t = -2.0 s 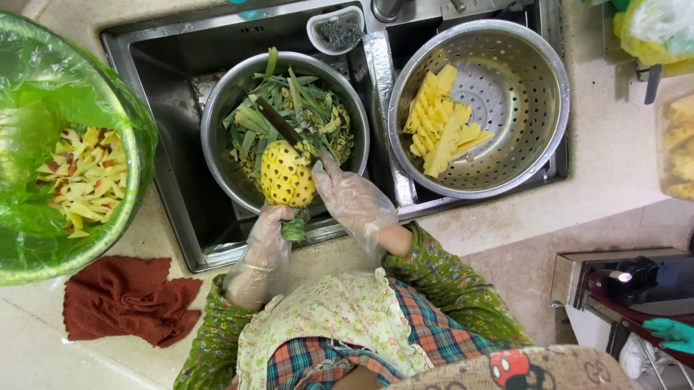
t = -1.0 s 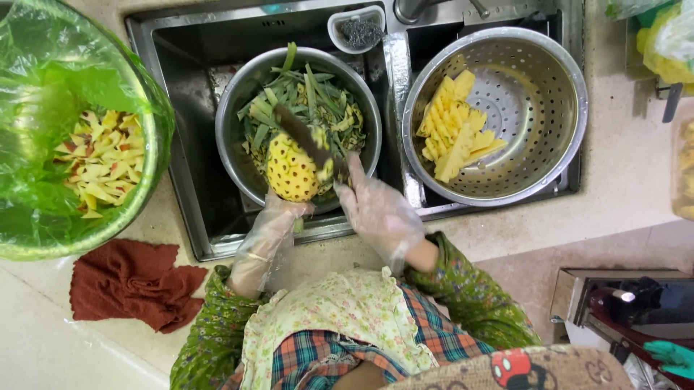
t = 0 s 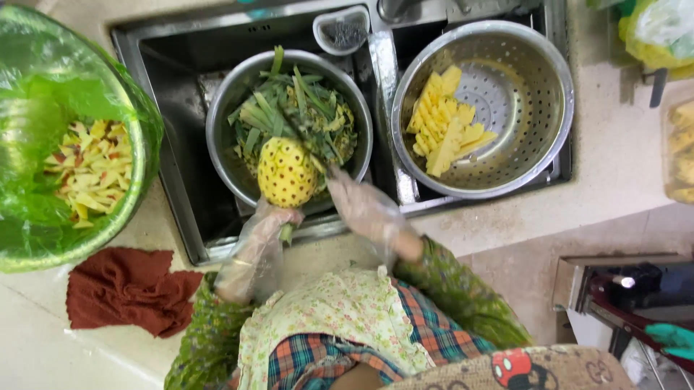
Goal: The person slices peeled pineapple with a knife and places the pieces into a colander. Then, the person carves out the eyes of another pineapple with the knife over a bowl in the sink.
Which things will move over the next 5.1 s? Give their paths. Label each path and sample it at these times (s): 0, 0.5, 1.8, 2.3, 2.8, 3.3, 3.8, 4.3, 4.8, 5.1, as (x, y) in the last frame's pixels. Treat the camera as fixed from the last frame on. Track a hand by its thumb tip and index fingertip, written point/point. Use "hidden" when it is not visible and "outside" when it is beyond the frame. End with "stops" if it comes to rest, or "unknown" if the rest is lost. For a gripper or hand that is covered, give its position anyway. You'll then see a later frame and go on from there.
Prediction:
peeled whole pineapple with green stem: (287, 173) (311, 191) (286, 176) (305, 177) (285, 140) (288, 153) (296, 164) (293, 151) (289, 151) (256, 133)
large dark-bladed knife: (313, 158) (309, 134) (300, 129) (300, 154) (301, 178) (297, 136) (298, 124) (308, 137) (307, 156) (307, 166)
left hand: (289, 214)/(284, 189) (291, 240)/(329, 216) (297, 219)/(287, 184) (307, 225)/(310, 189) (295, 182)/(299, 177) (299, 189)/(301, 189) (305, 201)/(302, 189) (302, 199)/(283, 161) (293, 203)/(296, 170) (258, 179)/(277, 172)
right hand: (338, 203)/(338, 173) (334, 149)/(322, 174) (348, 183)/(325, 156) (350, 156)/(332, 145) (326, 205)/(335, 162) (317, 166)/(334, 130) (324, 163)/(336, 124) (341, 175)/(332, 143) (358, 127)/(330, 118) (338, 200)/(343, 167)

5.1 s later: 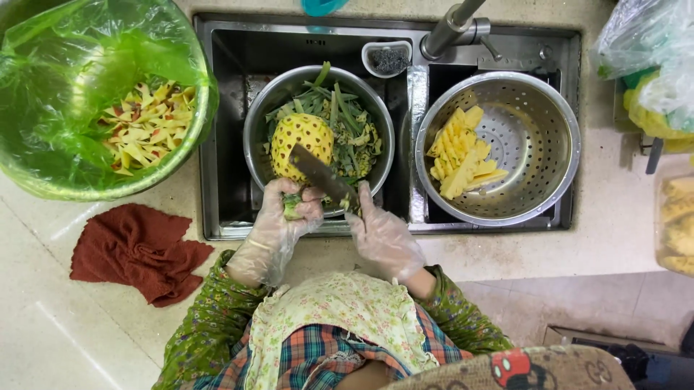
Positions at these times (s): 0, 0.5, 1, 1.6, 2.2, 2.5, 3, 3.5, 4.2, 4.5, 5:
peeled whole pineapple with green stem: (301, 147) (308, 158) (342, 182) (326, 148) (336, 156) (323, 151) (323, 136) (326, 144) (337, 157) (345, 167) (328, 145)
large dark-bladed knife: (334, 186) (344, 179) (344, 129) (362, 192) (356, 190) (330, 158) (341, 193) (321, 164) (365, 199) (359, 184) (345, 199)
left hand: (294, 186)/(310, 184) (305, 197)/(324, 194) (323, 221)/(355, 218) (317, 194)/(328, 189) (323, 190)/(344, 191) (317, 186)/(336, 196) (315, 172)/(346, 176) (319, 181)/(332, 182) (325, 206)/(333, 200) (329, 212)/(329, 214) (322, 197)/(324, 200)
right hand: (356, 222)/(366, 194) (358, 205)/(372, 174) (378, 169)/(363, 162) (378, 219)/(374, 202) (368, 234)/(364, 191) (351, 201)/(342, 172) (355, 228)/(363, 186) (340, 202)/(352, 158) (379, 237)/(373, 203) (371, 225)/(369, 194) (369, 232)/(377, 191)

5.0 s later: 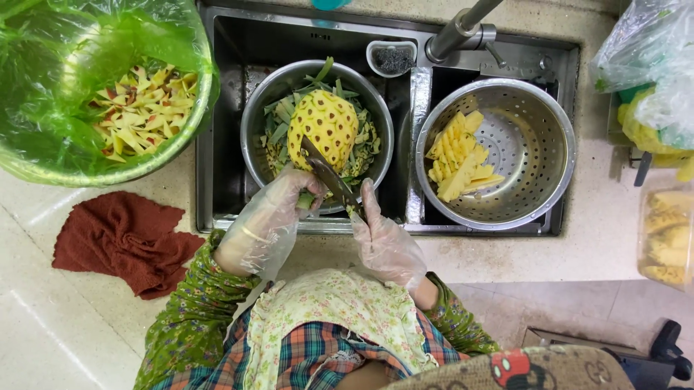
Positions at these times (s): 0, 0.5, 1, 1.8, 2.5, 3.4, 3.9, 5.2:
peeled whole pineapple with green stem: (322, 133) (331, 149) (327, 145) (324, 132) (315, 143) (322, 134) (326, 141) (326, 140)
large dark-bladed knife: (339, 190) (320, 149) (356, 180) (348, 184) (353, 173) (351, 180) (344, 174) (354, 178)
left hand: (315, 187)/(316, 190) (321, 200)/(323, 201) (319, 192)/(304, 163) (317, 182)/(302, 147) (309, 188)/(298, 142) (310, 179)/(291, 129) (324, 180)/(304, 135) (323, 178)/(308, 137)
right hand: (362, 223)/(372, 182) (336, 189)/(362, 146) (374, 216)/(368, 184) (365, 223)/(376, 181) (371, 212)/(366, 181) (369, 226)/(385, 181) (359, 208)/(384, 169) (372, 221)/(389, 176)

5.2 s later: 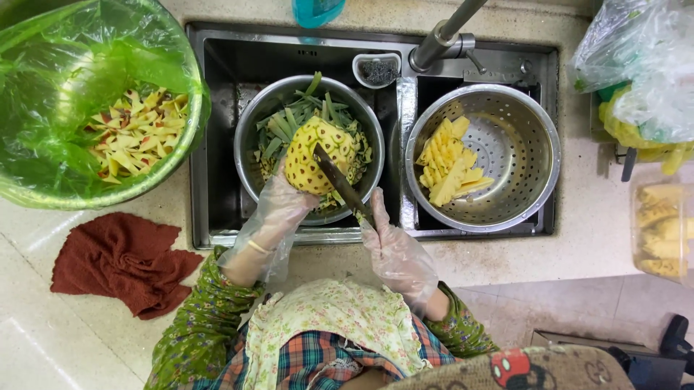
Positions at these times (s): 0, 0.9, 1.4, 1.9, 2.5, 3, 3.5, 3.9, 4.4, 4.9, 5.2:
large dark-bladed knife: (347, 192) (349, 168) (349, 173) (341, 156) (350, 192) (347, 200) (333, 194) (323, 164) (351, 195) (344, 174) (333, 192)
left hand: (318, 193)/(302, 155) (321, 192)/(289, 149) (325, 191)/(294, 144) (327, 187)/(304, 144) (304, 183)/(312, 189) (313, 185)/(316, 187) (312, 185)/(316, 185) (321, 196)/(322, 190) (317, 203)/(287, 168) (318, 205)/(289, 163) (310, 201)/(312, 170)
right hand: (366, 232)/(380, 188) (369, 221)/(360, 176) (364, 219)/(362, 176) (359, 198)/(361, 164) (366, 248)/(360, 210) (355, 236)/(354, 198) (348, 235)/(361, 192) (342, 206)/(353, 170) (367, 233)/(356, 201) (363, 224)/(362, 185) (349, 233)/(363, 191)

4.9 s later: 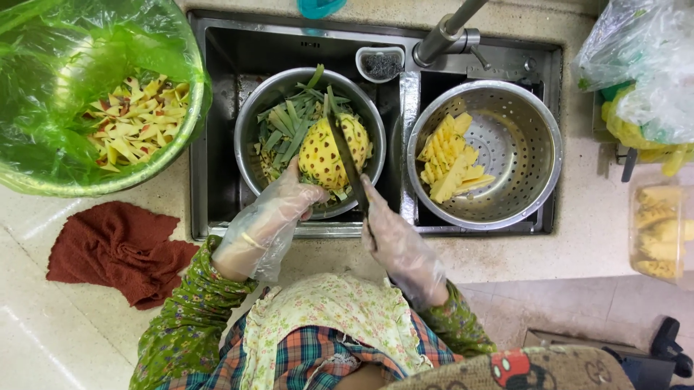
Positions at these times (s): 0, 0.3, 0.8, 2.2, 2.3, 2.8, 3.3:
peeled whole pineapple with green stem: (333, 152) (323, 137) (332, 155) (332, 156) (329, 153) (329, 159) (319, 145)
large dark-bladed knife: (349, 166) (337, 185) hidden (336, 146) (364, 152) (346, 158) (342, 165)
left hand: (321, 196)/(293, 154) (313, 193)/(316, 161) (323, 194)/(291, 144) (318, 199)/(289, 142) (314, 197)/(285, 137) (309, 200)/(283, 137) (318, 194)/(295, 149)
right hand: (366, 217)/(367, 178) (352, 226)/(368, 184) (350, 192)/(355, 172) (362, 190)/(356, 157) (371, 202)/(366, 169) (358, 202)/(358, 166) (358, 207)/(366, 172)

